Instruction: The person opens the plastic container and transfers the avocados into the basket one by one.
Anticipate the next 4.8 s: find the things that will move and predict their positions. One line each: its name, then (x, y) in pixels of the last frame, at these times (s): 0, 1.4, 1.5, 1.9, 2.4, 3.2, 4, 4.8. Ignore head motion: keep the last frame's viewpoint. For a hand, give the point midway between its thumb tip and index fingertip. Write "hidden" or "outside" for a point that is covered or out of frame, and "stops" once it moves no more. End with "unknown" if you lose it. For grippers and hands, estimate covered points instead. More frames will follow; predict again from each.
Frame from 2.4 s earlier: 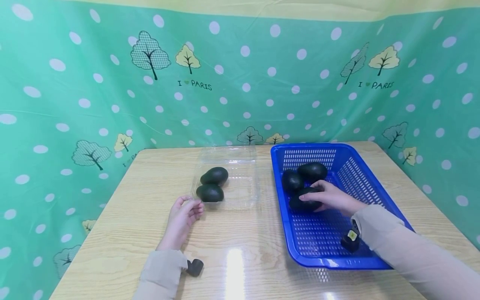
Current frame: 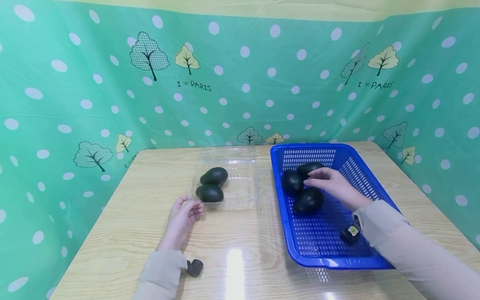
right hand: (306, 178) (279, 160) (276, 159) (267, 158) (256, 158) (238, 158) (220, 170) (208, 189)

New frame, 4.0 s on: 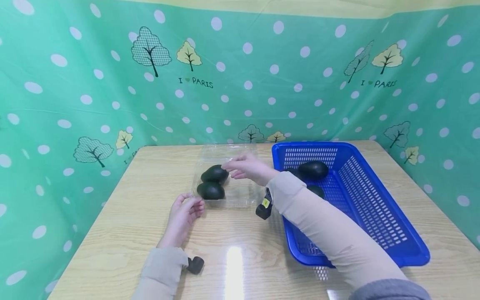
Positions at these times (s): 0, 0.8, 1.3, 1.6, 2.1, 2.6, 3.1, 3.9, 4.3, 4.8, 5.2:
dark green avocado: (211, 191) (211, 191) (211, 191) (210, 191) (210, 191) (210, 190) (211, 187) (210, 184) (210, 183) (213, 179) (218, 177)
right hand: (221, 168) (209, 187) (208, 192) (208, 189) (208, 190) (207, 188) (208, 181) (208, 178) (208, 176) (210, 173) (215, 171)

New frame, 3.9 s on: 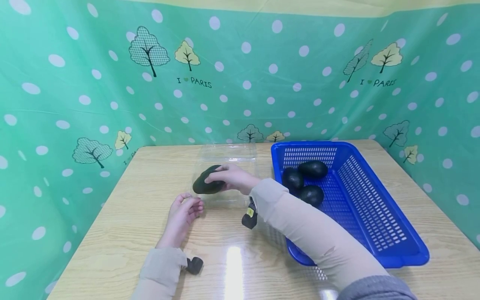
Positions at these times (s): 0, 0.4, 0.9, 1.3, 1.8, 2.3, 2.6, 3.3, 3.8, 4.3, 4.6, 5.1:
dark green avocado: (209, 184) (209, 183) (212, 179) (217, 177) (226, 174) (236, 172) (240, 171) (250, 171) (260, 169) (273, 170) (281, 172) (290, 175)
right hand: (207, 178) (207, 177) (209, 173) (214, 171) (224, 169) (235, 166) (239, 165) (251, 165) (263, 163) (274, 164) (282, 165) (291, 169)

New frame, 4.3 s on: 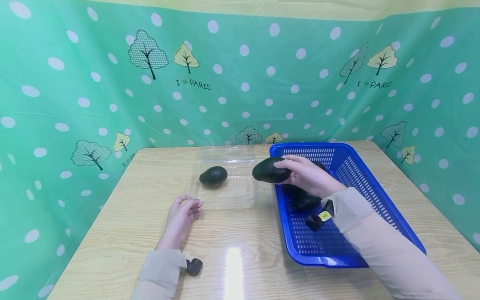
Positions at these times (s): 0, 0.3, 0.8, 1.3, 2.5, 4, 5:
dark green avocado: (271, 171) (279, 172) (288, 176) (298, 179) (317, 185) (327, 194) (325, 203)
right hand: (272, 164) (280, 166) (289, 170) (300, 173) (322, 178) (328, 188) (321, 195)

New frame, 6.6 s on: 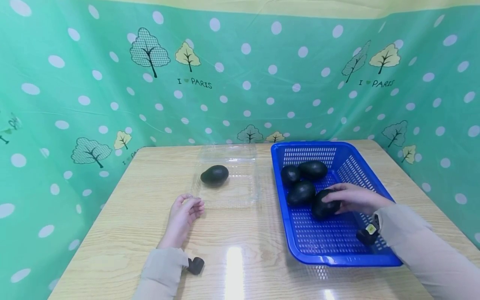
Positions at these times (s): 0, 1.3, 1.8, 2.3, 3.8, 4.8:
right hand: (324, 197) (326, 194) (327, 182) (325, 172) (294, 151) (272, 146)

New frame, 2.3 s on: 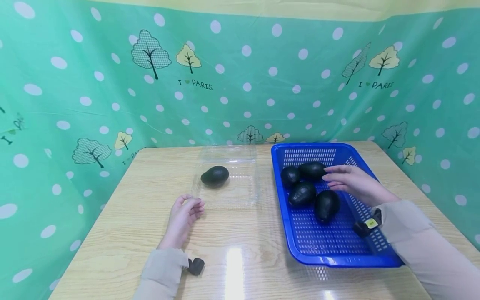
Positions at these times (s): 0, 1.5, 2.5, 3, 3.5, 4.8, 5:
right hand: (325, 173) (294, 152) (272, 147) (257, 147) (243, 149) (223, 162) (221, 164)

